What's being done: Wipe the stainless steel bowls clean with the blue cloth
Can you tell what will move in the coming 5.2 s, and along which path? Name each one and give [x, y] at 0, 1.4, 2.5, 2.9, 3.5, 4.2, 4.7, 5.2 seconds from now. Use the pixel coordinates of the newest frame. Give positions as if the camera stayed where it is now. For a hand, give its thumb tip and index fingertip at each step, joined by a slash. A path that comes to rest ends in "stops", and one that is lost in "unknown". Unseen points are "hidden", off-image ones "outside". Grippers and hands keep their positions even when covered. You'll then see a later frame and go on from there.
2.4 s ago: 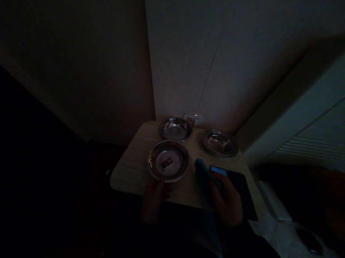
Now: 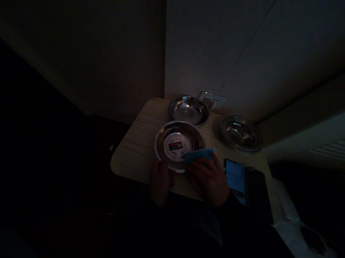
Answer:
steel bowl with label sticker: [180, 147] [178, 148] [184, 151] [186, 154] [187, 154] [187, 155] stops
blue cloth: [201, 163] [194, 164] [194, 169] [195, 177] [195, 184] [193, 183] [199, 180] [198, 180]
left hand: [166, 157]/[168, 164] [169, 165]/[168, 171] [170, 167]/[170, 171] [170, 169]/[171, 176] [171, 170]/[172, 174] [172, 170]/[172, 175] [173, 170]/[172, 177] [174, 171]/[173, 179]
right hand: [187, 173]/[183, 170] [181, 178]/[176, 176] [181, 174]/[179, 177] [180, 175]/[179, 178] [181, 173]/[179, 175] [179, 174]/[177, 177] [187, 185]/[183, 184] [190, 187]/[182, 183]

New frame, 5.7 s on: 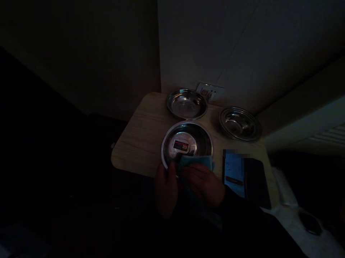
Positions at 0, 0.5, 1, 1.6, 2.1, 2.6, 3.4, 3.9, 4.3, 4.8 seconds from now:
steel bowl with label sticker: [187, 148] [190, 150] [189, 148] [190, 147] [189, 148] [189, 147] [185, 146] [186, 149] [180, 145] [176, 146]
blue cloth: [194, 170] [200, 171] [195, 169] [195, 167] [197, 167] [194, 164] [195, 168] [200, 171] [210, 173] [205, 170]
left hand: [173, 163]/[174, 171] [173, 163]/[174, 171] [172, 161]/[173, 168] [172, 160]/[173, 166] [171, 159]/[172, 163] [172, 159]/[174, 165] [172, 163]/[174, 169] [171, 163]/[172, 170] [170, 158]/[170, 166] [172, 161]/[170, 167]
right hand: [187, 180]/[181, 176] [191, 182]/[185, 180] [190, 180]/[183, 177] [189, 179]/[182, 176] [187, 179]/[181, 177] [185, 176]/[179, 173] [181, 176]/[179, 175] [185, 170]/[183, 170] [209, 166]/[204, 160] [199, 170]/[194, 163]

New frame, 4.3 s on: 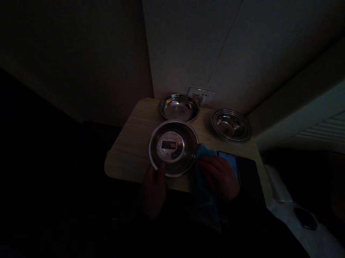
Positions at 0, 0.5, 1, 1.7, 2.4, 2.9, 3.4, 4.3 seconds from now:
blue cloth: [204, 176] [199, 173] [191, 178] [189, 174] [187, 171] [193, 176] [198, 178] [201, 174]
left hand: [164, 163]/[165, 172] [165, 166]/[164, 173] [163, 166]/[164, 173] [162, 162]/[164, 167] [163, 162]/[166, 168] [163, 160]/[166, 167] [161, 161]/[164, 168] [159, 159]/[160, 164]
right hand: [203, 169]/[197, 163] [193, 173]/[188, 167] [181, 176]/[178, 173] [181, 176]/[178, 176] [177, 176]/[175, 177] [183, 174]/[180, 174] [187, 175]/[183, 175] [198, 172]/[192, 169]

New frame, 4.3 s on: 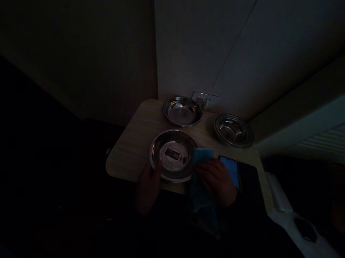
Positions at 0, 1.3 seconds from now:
blue cloth: [203, 178] [215, 188]
left hand: [162, 160]/[162, 165] [160, 168]/[158, 175]
right hand: [200, 175]/[194, 171] [230, 177]/[223, 169]

